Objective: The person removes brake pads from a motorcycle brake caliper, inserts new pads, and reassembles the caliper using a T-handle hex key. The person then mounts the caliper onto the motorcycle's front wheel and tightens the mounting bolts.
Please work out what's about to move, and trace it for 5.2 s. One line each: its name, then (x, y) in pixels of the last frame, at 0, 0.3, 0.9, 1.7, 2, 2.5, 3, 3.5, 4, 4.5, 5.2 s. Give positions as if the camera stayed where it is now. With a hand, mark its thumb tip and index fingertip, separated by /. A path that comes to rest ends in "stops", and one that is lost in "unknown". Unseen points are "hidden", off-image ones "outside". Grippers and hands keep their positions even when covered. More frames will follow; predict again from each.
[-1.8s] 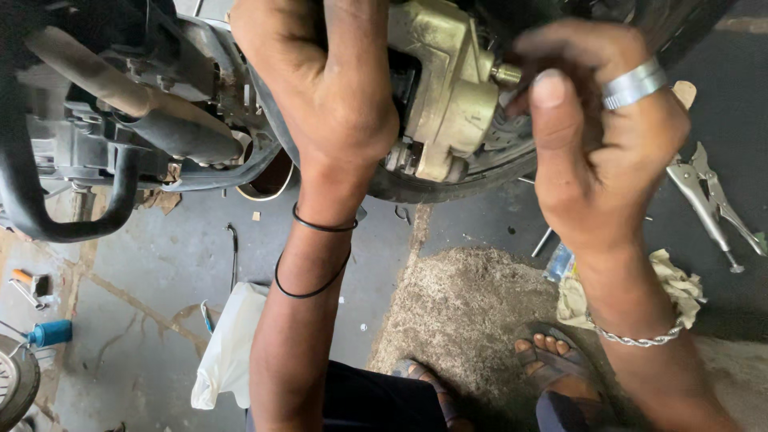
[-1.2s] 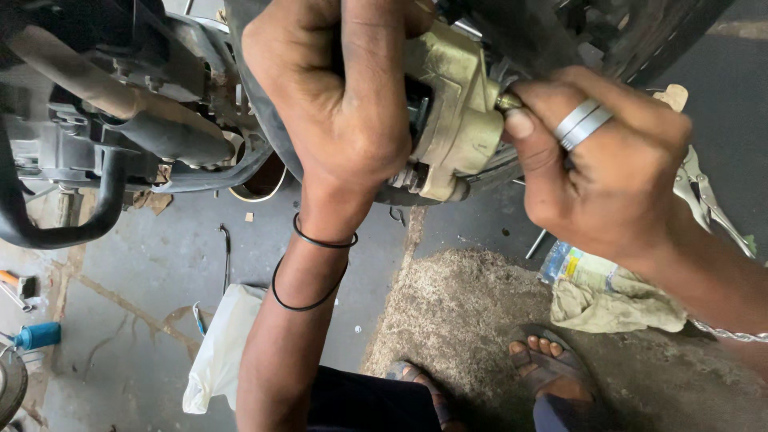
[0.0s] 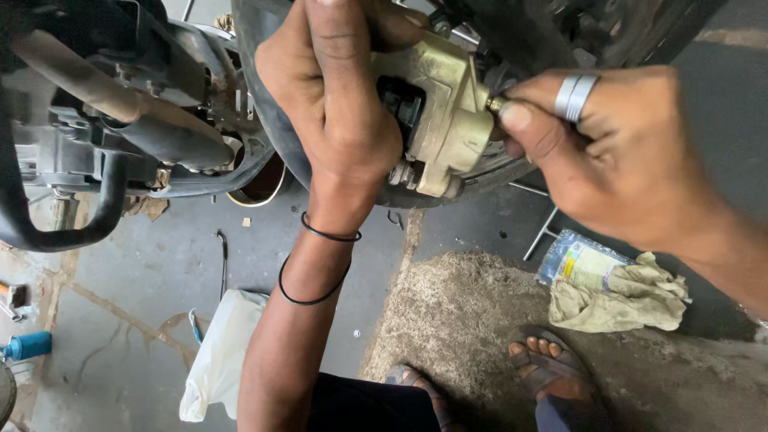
pale gold brake caliper: (439, 110) (437, 103) (448, 84) (479, 71) (453, 81) (440, 95) (433, 91) (422, 89) (421, 94) (414, 98) (432, 87)
brass-headed pad pin: (494, 106) (512, 73) stops
left hand: (333, 4)/(393, 34) outside/(385, 35) (329, 19)/(361, 33) (454, 138)/outside (426, 133)/outside (406, 144)/(421, 0) (410, 140)/(391, 5) (404, 137)/(362, 24) (389, 142)/(334, 29) (397, 142)/(351, 33) (406, 130)/(344, 42)
right hand: (509, 120)/(509, 130) (473, 172)/(519, 67) (448, 162)/(544, 48) (480, 159)/(546, 57) (451, 172)/(529, 59) (429, 188)/(521, 61) (436, 182)/(513, 54) (425, 174)/(506, 39) (422, 175)/(488, 48) (411, 177)/(484, 54) (441, 169)/(533, 49)

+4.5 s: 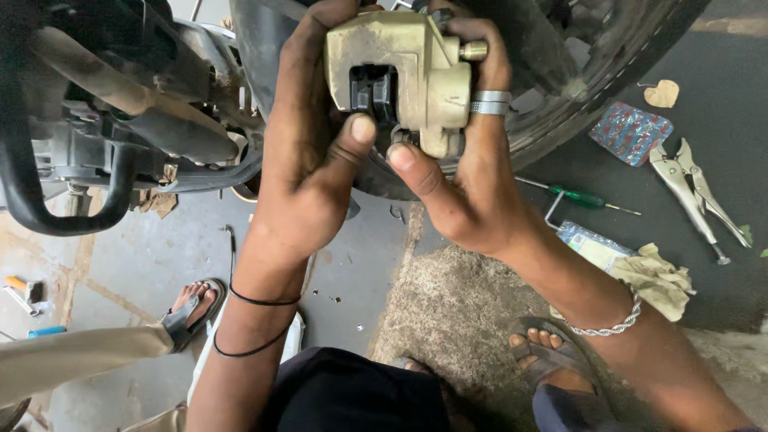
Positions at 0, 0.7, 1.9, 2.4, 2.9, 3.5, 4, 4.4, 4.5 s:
pale gold brake caliper: (398, 79) (416, 68) (410, 84) (413, 87) (418, 80) (430, 80) (424, 85) (425, 89) (426, 94)
left hand: (384, 122)/(337, 17) (392, 111)/(332, 27) (385, 127)/(323, 59) (393, 133)/(328, 62) (398, 125)/(331, 61) (405, 123)/(343, 56) (401, 127)/(334, 60) (406, 128)/(339, 57) (410, 130)/(349, 57)
right hand: (397, 156)/(465, 35) (426, 148)/(514, 30) (484, 52)/(487, 27) (488, 53)/(495, 43) (491, 47)/(490, 26) (507, 43)/(518, 63) (493, 66)/(491, 35) (497, 60)/(501, 66) (498, 62)/(504, 77)

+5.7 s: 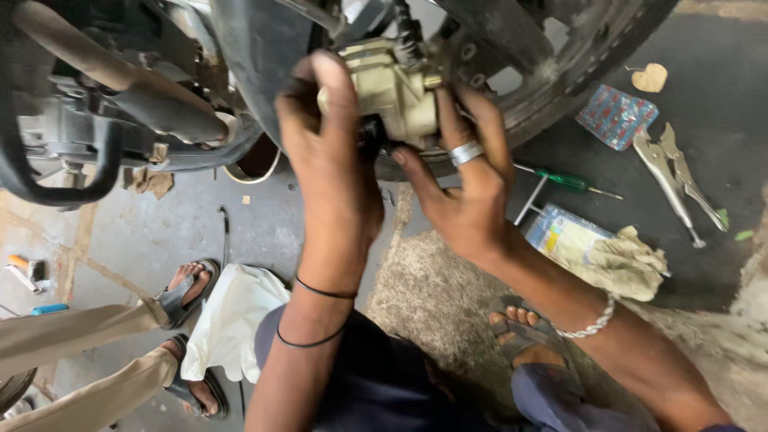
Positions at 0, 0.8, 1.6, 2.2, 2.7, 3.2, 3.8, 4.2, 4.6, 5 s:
pale gold brake caliper: (386, 94) (389, 100) (385, 120) (436, 149) (447, 146) (433, 145) (451, 133) (452, 135) (458, 130) (476, 122)
steel T-handle hex key: (532, 205) (532, 205) (532, 205) (532, 205) (532, 205) (532, 205) (589, 237) (740, 274) outside (675, 203)
dirty pale yellow rag: (622, 264) (594, 278) (682, 230) stops
blue plastic parts packet: (566, 236) (566, 236) outside (695, 66) stops
left hand: (334, 69)/(339, 52) (365, 92)/(377, 75) (438, 123)/(347, 101) (400, 164)/(341, 125) (372, 116)/(423, 131) (380, 128)/(430, 121) (403, 138)/(439, 117) (411, 128)/(442, 116) (419, 88)/(459, 90) (416, 105)/(474, 104)
right hand: (405, 151)/(441, 86) (571, 224)/(584, 202) (621, 179)/(632, 151) (486, 118)/(439, 114) (460, 153)/(407, 168) (518, 255)/(509, 259) (585, 238)/(590, 230) (677, 275)/(677, 274) outside (671, 308)/(644, 309)

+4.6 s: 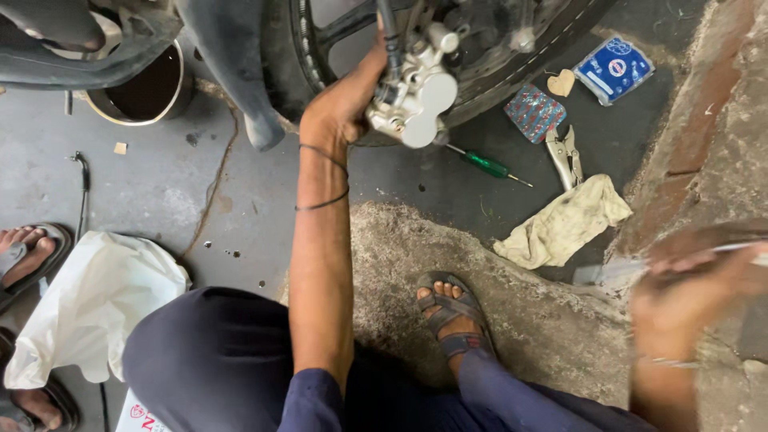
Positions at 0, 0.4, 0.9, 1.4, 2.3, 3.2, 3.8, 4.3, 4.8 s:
pale gold brake caliper: (414, 94) (439, 86) (453, 70) (457, 70) (456, 70) (420, 82) (430, 79) (438, 77) (446, 70)
brass-headed pad pin: (521, 181) (521, 181) (521, 181) (521, 181) (521, 181) (521, 181) (515, 175) (551, 108) (461, 60)
steel T-handle hex key: (708, 252) (602, 186) (543, 175) (543, 168) (567, 192) (479, 230) (475, 219) stops
left hand: (382, 35)/(417, 51) (380, 52)/(437, 67) (397, 44)/(445, 48) (399, 38)/(455, 43) (398, 36)/(451, 49) (376, 43)/(411, 59) (387, 41)/(421, 50) (392, 41)/(430, 36) (404, 40)/(443, 42)
right hand: (733, 245)/(690, 260) (584, 277)/(560, 279) (591, 271)/(583, 288) (591, 267)/(592, 290) (572, 259)/(572, 274) (494, 232)/(495, 255) (505, 173)/(515, 166) (550, 120)/(574, 101) (463, 61)/(493, 47)

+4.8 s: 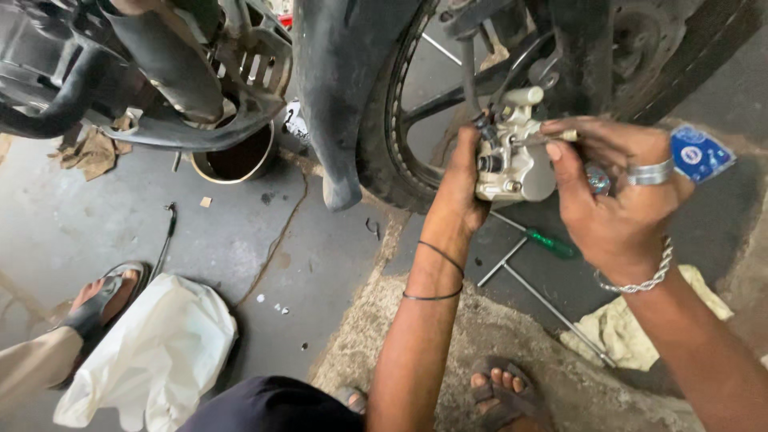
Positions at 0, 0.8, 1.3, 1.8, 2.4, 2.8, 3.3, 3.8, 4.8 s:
pale gold brake caliper: (516, 150) (506, 143) (494, 134) (498, 134) (500, 125) (504, 145) (516, 148) (515, 140) (515, 140)
brass-headed pad pin: (547, 138) (521, 136) hidden hidden hidden (511, 134) stops
steel T-handle hex key: (542, 300) (542, 300) (542, 300) (542, 300) (542, 300) (542, 300) (534, 286) outside (704, 177)
left hand: (476, 122)/(513, 126) (471, 121)/(501, 118) (459, 120)/(489, 113) (457, 113)/(489, 118) (456, 102)/(490, 113) (460, 110)/(497, 111) (466, 118)/(499, 117) (459, 117)/(494, 107) (458, 118)/(491, 106)
right hand: (551, 139)/(586, 127) (526, 145)/(544, 135) (512, 131)/(538, 128) (557, 130)/(553, 119) (522, 122)/(547, 132) (567, 229)/(574, 243) (540, 294)/(555, 291) (732, 336)/(708, 352) (687, 228)/(690, 244)

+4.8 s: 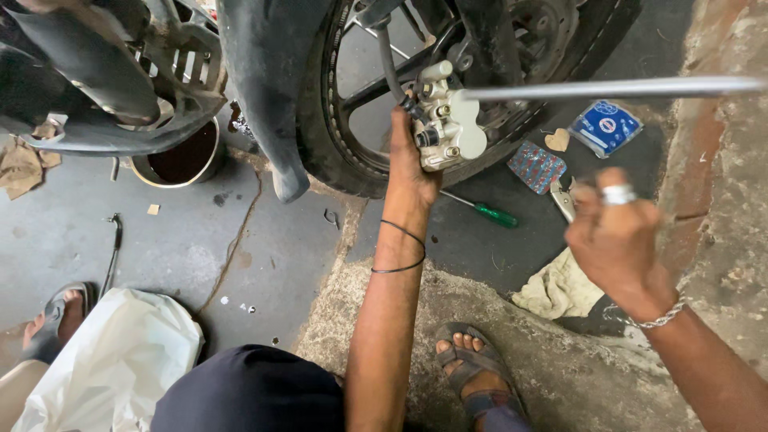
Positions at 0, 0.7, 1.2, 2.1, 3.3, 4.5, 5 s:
pale gold brake caliper: (450, 120) (446, 120) (446, 120) (444, 121) (422, 138) (428, 145) (430, 143)
steel T-handle hex key: (600, 138) (585, 137) (537, 147) (537, 141) (499, 280) stops
left hand: (396, 102)/(426, 90) (397, 99)/(430, 93) (398, 101)/(430, 94) (395, 100)/(428, 93) (390, 95)/(420, 99) (393, 113)/(425, 116) (394, 112)/(428, 116)
right hand: (593, 184)/(598, 198) (592, 187)/(597, 203) (576, 190)/(584, 197) (571, 184)/(580, 199) (459, 238)/(468, 241) (462, 294)/(459, 286) (464, 263)/(463, 258)

